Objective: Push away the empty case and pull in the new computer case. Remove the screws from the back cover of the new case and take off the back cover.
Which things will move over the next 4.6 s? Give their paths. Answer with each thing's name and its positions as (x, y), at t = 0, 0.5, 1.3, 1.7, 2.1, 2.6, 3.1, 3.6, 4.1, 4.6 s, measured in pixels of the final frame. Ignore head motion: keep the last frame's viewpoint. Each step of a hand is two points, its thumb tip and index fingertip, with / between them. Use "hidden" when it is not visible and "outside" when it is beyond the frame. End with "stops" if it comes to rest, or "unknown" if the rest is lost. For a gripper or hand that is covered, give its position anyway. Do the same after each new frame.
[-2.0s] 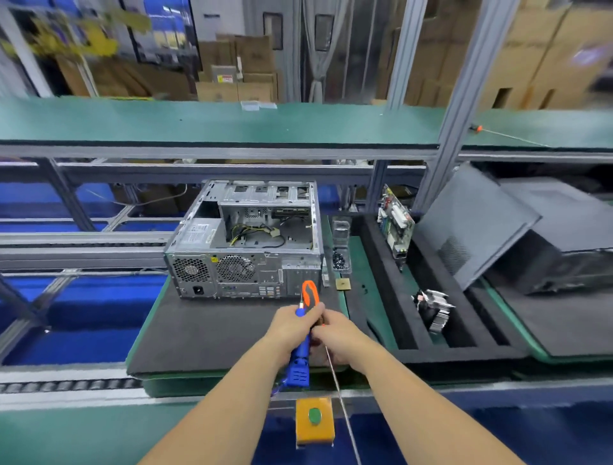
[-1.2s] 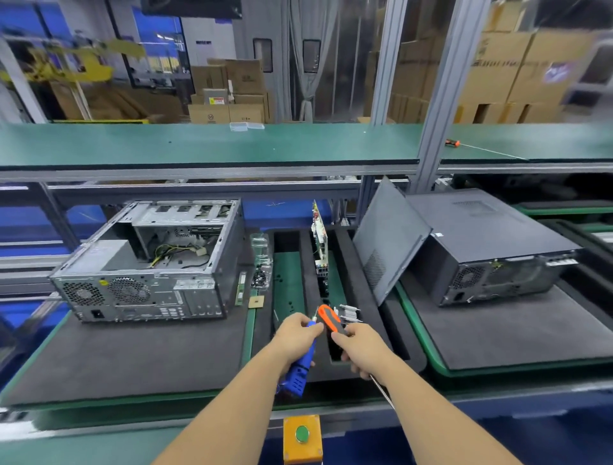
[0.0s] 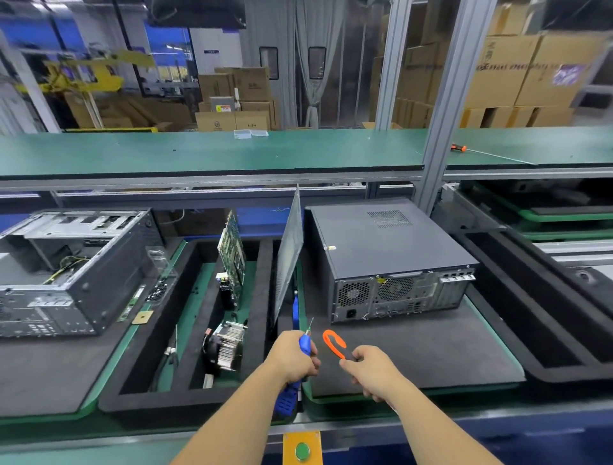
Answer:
blue electric screwdriver: (296, 372) (281, 374) (252, 363) (236, 351) (240, 345) (241, 336) (241, 336) (241, 336) (241, 336) (248, 341)
long orange-handled screwdriver: (360, 370) (348, 371) (338, 370) (361, 369) (360, 345) (382, 310) (388, 265) (381, 292) (383, 302) (383, 302)
left hand: (308, 374)/(312, 358) (303, 367)/(300, 358) (272, 363)/(270, 356) (262, 347)/(270, 338) (279, 342)/(277, 327) (346, 235)/(341, 244) (325, 247)/(323, 247) (325, 248)/(323, 249) (326, 311)/(324, 310) (267, 347)/(255, 347)
right hand: (344, 362)/(353, 369) (333, 362)/(338, 362) (319, 369)/(322, 373) (327, 359)/(328, 354) (328, 342)/(330, 338) (361, 314)/(371, 316) (377, 253)/(379, 260) (377, 285)/(381, 289) (362, 322)/(361, 321) (287, 345)/(281, 344)

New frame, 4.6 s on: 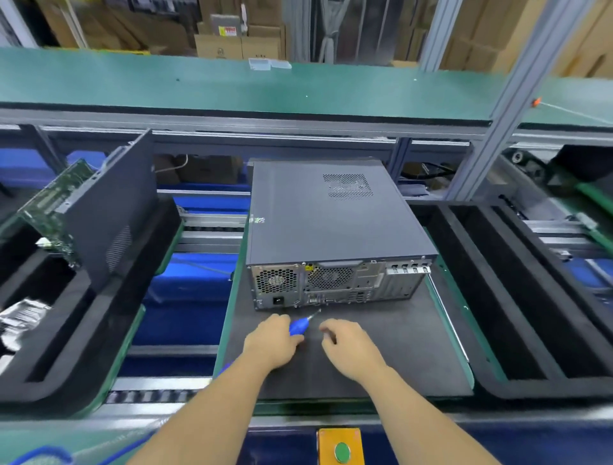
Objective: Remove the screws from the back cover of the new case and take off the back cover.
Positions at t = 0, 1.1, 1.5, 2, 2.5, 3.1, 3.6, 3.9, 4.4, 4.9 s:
blue electric screwdriver: (285, 334) (320, 321) (319, 321) (321, 323) (322, 321) (315, 323) (314, 322) (314, 325) (315, 324) (322, 321)
left hand: (301, 334)/(287, 333) (319, 297)/(330, 309) (317, 297)/(328, 311) (317, 299)/(329, 313) (317, 297)/(332, 310) (310, 299)/(326, 312) (308, 297)/(326, 308) (309, 294)/(323, 305) (312, 290)/(326, 305) (311, 290)/(318, 300)
right hand: (327, 336)/(318, 332) (313, 367)/(307, 309) (313, 369)/(306, 309) (313, 367)/(305, 311) (315, 365)/(305, 308) (309, 368)/(299, 309) (308, 367)/(297, 312) (308, 362)/(295, 310) (311, 364)/(297, 312) (304, 377)/(298, 317)

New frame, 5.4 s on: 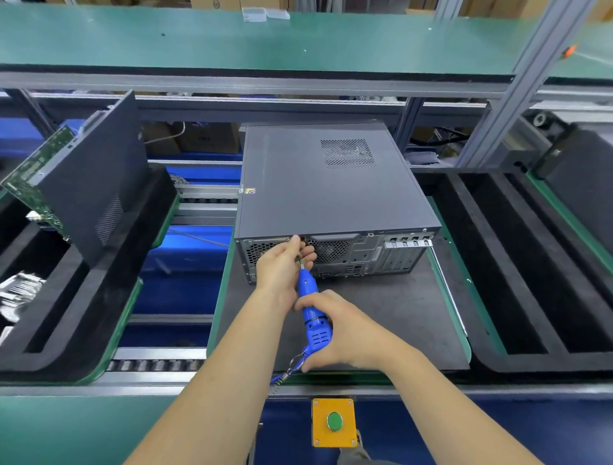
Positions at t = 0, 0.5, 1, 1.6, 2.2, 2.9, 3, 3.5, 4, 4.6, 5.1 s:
blue electric screwdriver: (313, 312) (317, 329) (343, 306) (405, 295) (438, 288) (445, 285) (445, 285) (453, 282) (420, 314) (322, 336) (277, 312)
left hand: (298, 240)/(305, 247) (294, 273)/(304, 278) (303, 271)/(305, 281) (400, 253)/(412, 261) (433, 252)/(440, 257) (436, 248)/(445, 252) (438, 249)/(446, 250) (425, 233)/(436, 240) (384, 262)/(389, 264) (286, 293)/(286, 296) (270, 287)/(273, 292)
right hand: (298, 369)/(291, 309) (307, 384)/(295, 328) (326, 359)/(322, 307) (392, 343)/(391, 295) (425, 335)/(423, 287) (432, 331)/(430, 285) (434, 330)/(431, 282) (440, 332)/(424, 272) (414, 368)/(401, 315) (300, 379)/(309, 335) (248, 336)/(272, 301)

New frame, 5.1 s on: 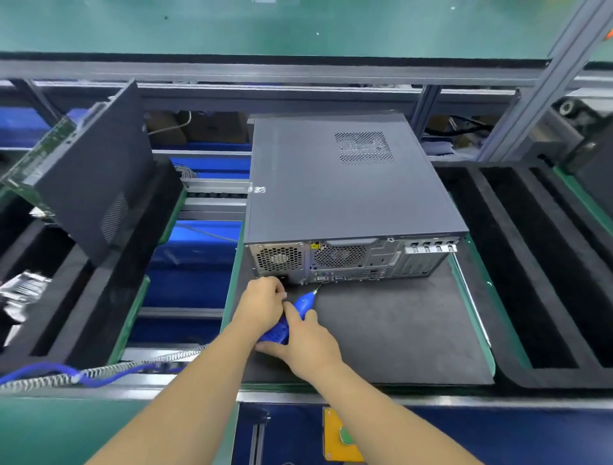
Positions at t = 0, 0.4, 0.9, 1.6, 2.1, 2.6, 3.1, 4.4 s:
blue electric screwdriver: (287, 319) (296, 320) (307, 321) stops
dark gray vented case cover: (344, 175) (344, 175) (344, 175) (350, 177) (349, 183) (350, 180) (349, 183) outside
left hand: (279, 291)/(283, 296) (351, 291)/(352, 289) (447, 236)/(446, 238) (289, 178)/(262, 166) (298, 183)/(267, 177) (347, 266)/(344, 198) (328, 254)/(345, 203) outside
right hand: (257, 344)/(282, 306) (365, 288)/(347, 296) (490, 278)/(477, 275) (423, 165)/(422, 176) (425, 188)/(438, 192) (352, 258)/(353, 199) (358, 256)/(356, 210) outside

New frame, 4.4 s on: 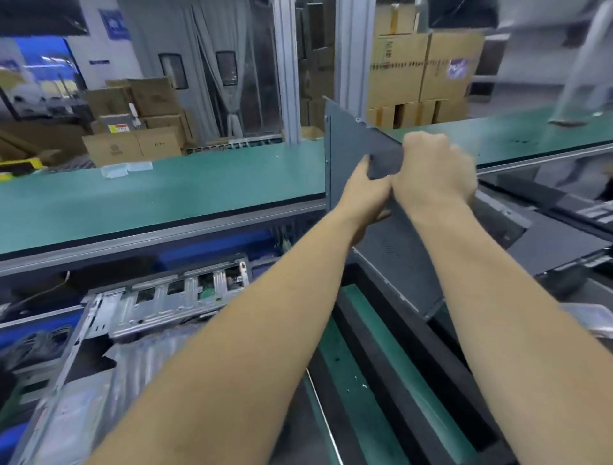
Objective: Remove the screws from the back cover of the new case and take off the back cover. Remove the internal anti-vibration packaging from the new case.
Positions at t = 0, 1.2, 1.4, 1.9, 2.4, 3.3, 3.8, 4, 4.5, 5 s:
dark gray vented case cover: (402, 216) (424, 260) (408, 271) stops
clear air-column packaging: (144, 374) (144, 374) (144, 374) (144, 374) (144, 374) (189, 382) (169, 368) (123, 274) (184, 310) (122, 444)
left hand: (402, 184)/(368, 155) (405, 246)/(406, 244) (355, 253)/(361, 250) (121, 363)/(103, 350) (139, 360)/(121, 340) (208, 376)/(182, 338) (190, 365)/(192, 326) (153, 247)/(150, 175) (167, 308)/(168, 292) (50, 456)/(85, 400)
right hand: (411, 172)/(407, 161) (414, 235)/(417, 219) (361, 233)/(355, 232) (260, 331)/(267, 296) (235, 349)/(236, 338) (209, 352)/(218, 342) (184, 376)/(188, 340) (138, 264)/(159, 247) (213, 266)/(220, 279) (224, 286)/(174, 307)

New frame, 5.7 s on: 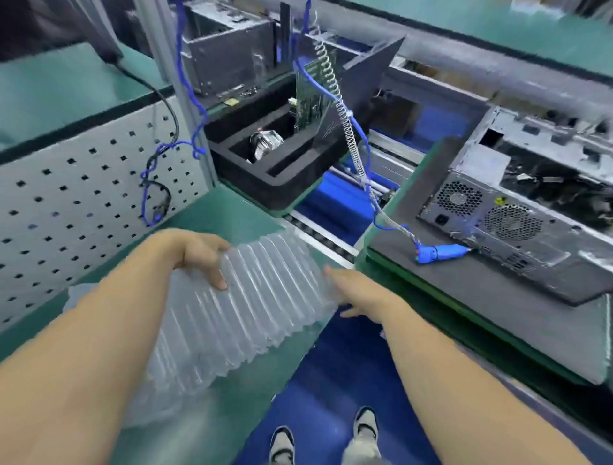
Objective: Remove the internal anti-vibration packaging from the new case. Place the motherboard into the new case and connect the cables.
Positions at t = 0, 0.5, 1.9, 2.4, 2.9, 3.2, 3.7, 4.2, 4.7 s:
clear air-column packaging: (220, 316) (154, 282) (193, 330) hidden hidden hidden hidden hidden hidden
left hand: (219, 292)/(233, 270) (153, 254)/(143, 199) (400, 308)/(398, 321) (536, 166)/(537, 170) (516, 204)/(515, 199) (530, 219)/(534, 207) (520, 237)/(537, 208) (519, 238)/(531, 209) (524, 244)/(533, 214)
right hand: (320, 267)/(318, 280) (275, 237)/(261, 260) (409, 309)/(404, 320) outside/(602, 192) (542, 212)/(531, 215) (544, 223)/(545, 215) (541, 242)/(537, 215) (543, 233)/(540, 219) (561, 234)/(551, 239)

